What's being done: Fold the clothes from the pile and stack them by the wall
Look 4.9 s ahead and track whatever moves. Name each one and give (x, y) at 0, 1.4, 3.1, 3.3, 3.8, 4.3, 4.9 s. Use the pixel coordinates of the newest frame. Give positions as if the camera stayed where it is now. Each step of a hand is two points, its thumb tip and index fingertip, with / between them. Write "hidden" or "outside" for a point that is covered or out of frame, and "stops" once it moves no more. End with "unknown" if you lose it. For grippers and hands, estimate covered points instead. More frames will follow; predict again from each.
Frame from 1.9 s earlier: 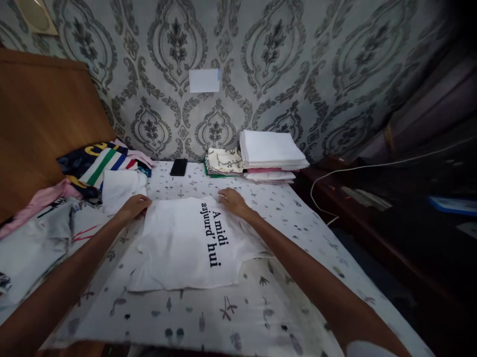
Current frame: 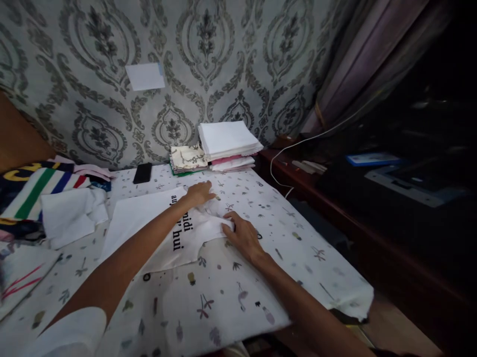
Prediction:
white tank top with black lettering: (165, 230) (174, 226) (163, 228) (163, 220) (169, 233) (169, 227) (152, 233)
left hand: (213, 196)/(212, 190) (181, 183)/(184, 183) unknown
right hand: (224, 224)/(223, 219) (195, 247)/(192, 256) (196, 252)/(197, 256) (162, 267)/(159, 247) (200, 249)/(191, 243) (238, 219)/(238, 221) (164, 242)/(156, 239)

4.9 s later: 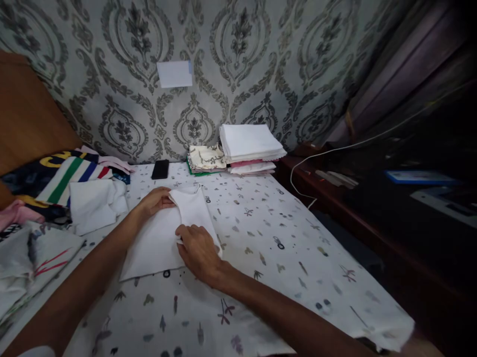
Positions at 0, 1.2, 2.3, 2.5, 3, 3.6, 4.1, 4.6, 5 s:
white tank top with black lettering: (171, 231) (173, 230) (173, 228) (173, 227) (171, 228) (172, 227) (184, 224) (185, 225) (182, 218)
left hand: (175, 194)/(171, 190) (200, 189)/(199, 179) (175, 209)/(174, 194) (170, 208)/(169, 196) (141, 193)/(144, 189) (143, 194)/(142, 192) (179, 184)/(172, 184) (183, 213)/(181, 201) (185, 246)/(184, 224)
right hand: (186, 242)/(177, 238) (186, 253)/(180, 238) (183, 304)/(172, 297) (160, 301)/(151, 293) (193, 216)/(186, 216) (136, 269)/(129, 268) (172, 262)/(178, 259) (171, 267)/(168, 267) (189, 262)/(184, 266)

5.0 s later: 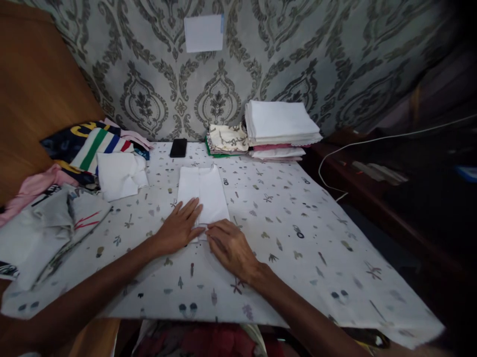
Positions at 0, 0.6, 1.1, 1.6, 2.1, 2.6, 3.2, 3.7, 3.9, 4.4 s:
white tank top with black lettering: (203, 196) (201, 203) (202, 205) (202, 201) (202, 216) (202, 220) (202, 229) (201, 221) stops
left hand: (203, 223)/(203, 202) (180, 174)/(181, 170) (186, 171)/(183, 168) (184, 168)/(183, 166) (171, 223)/(178, 228) (178, 225)/(175, 228) (203, 218)/(203, 200) (189, 237)/(193, 219) (188, 245)/(191, 240) (189, 240)/(186, 239)
right hand: (209, 237)/(203, 240) (222, 195)/(216, 194) (215, 173)/(217, 171) (214, 169)/(217, 166) (232, 223)/(219, 221) (232, 229)/(223, 222) (204, 214)/(202, 199) (205, 238)/(203, 225) (206, 238)/(203, 239) (208, 241)/(205, 239)

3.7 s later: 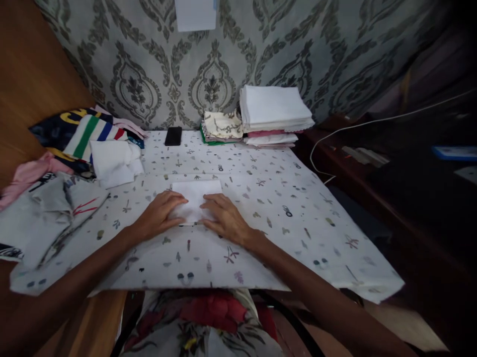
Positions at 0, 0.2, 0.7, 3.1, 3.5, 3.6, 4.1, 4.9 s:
white tank top with black lettering: (196, 199) (197, 200) (195, 198) (218, 119) (223, 118) stops
white T-shirt with orange cartoon print: (116, 162) (116, 162) (116, 162) (119, 159) (114, 145) (129, 144) (167, 149) (191, 194)
left hand: (185, 217)/(189, 201) (185, 224)/(187, 221) (186, 219)/(183, 220) (102, 143)/(107, 142) (103, 127)/(105, 130) (127, 122)/(127, 128) (159, 193)/(165, 187) (131, 213)/(137, 210)
right hand: (201, 217)/(199, 206) (202, 218)/(198, 219) (203, 219)/(200, 218) (224, 113)/(222, 113) (198, 124)/(198, 119) (153, 142)/(150, 126) (185, 67)/(198, 77) (256, 219)/(249, 211)

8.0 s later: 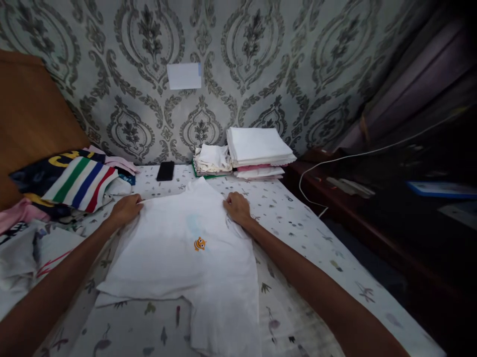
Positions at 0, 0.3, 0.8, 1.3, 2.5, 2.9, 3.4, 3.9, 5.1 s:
left hand: (142, 204)/(141, 206) (149, 197)/(151, 193) (200, 191)/(202, 187) (203, 179)/(204, 177) (146, 198)/(145, 196) (143, 195)/(148, 189) (162, 207)/(161, 197) (156, 278)/(168, 266) unknown
right hand: (226, 201)/(227, 203) (229, 200)/(228, 201) (228, 204)/(231, 203) (232, 200)/(229, 197) (204, 184)/(202, 181) (207, 182)/(206, 175) (209, 193)/(209, 186) (215, 267)/(209, 255) (211, 267)/(200, 257)

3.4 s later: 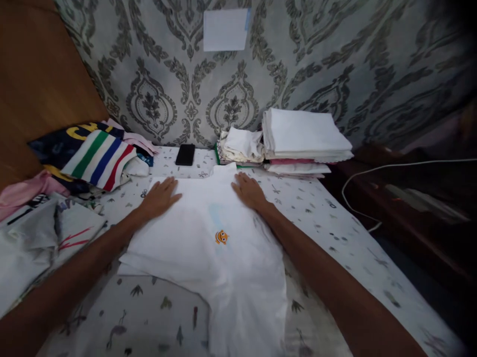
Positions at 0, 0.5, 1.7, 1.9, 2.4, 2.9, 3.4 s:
white T-shirt with orange cartoon print: (209, 238) (208, 243) (208, 257) (207, 244) (208, 238) (208, 237) (208, 242)
left hand: (180, 195)/(179, 183) (174, 278)/(186, 264) unknown
right hand: (233, 185)/(233, 176) (243, 278)/(233, 260) (241, 281)/(226, 264) (225, 237)/(223, 217) (263, 215)/(269, 209) (268, 204)/(270, 191) (238, 218)/(235, 201)

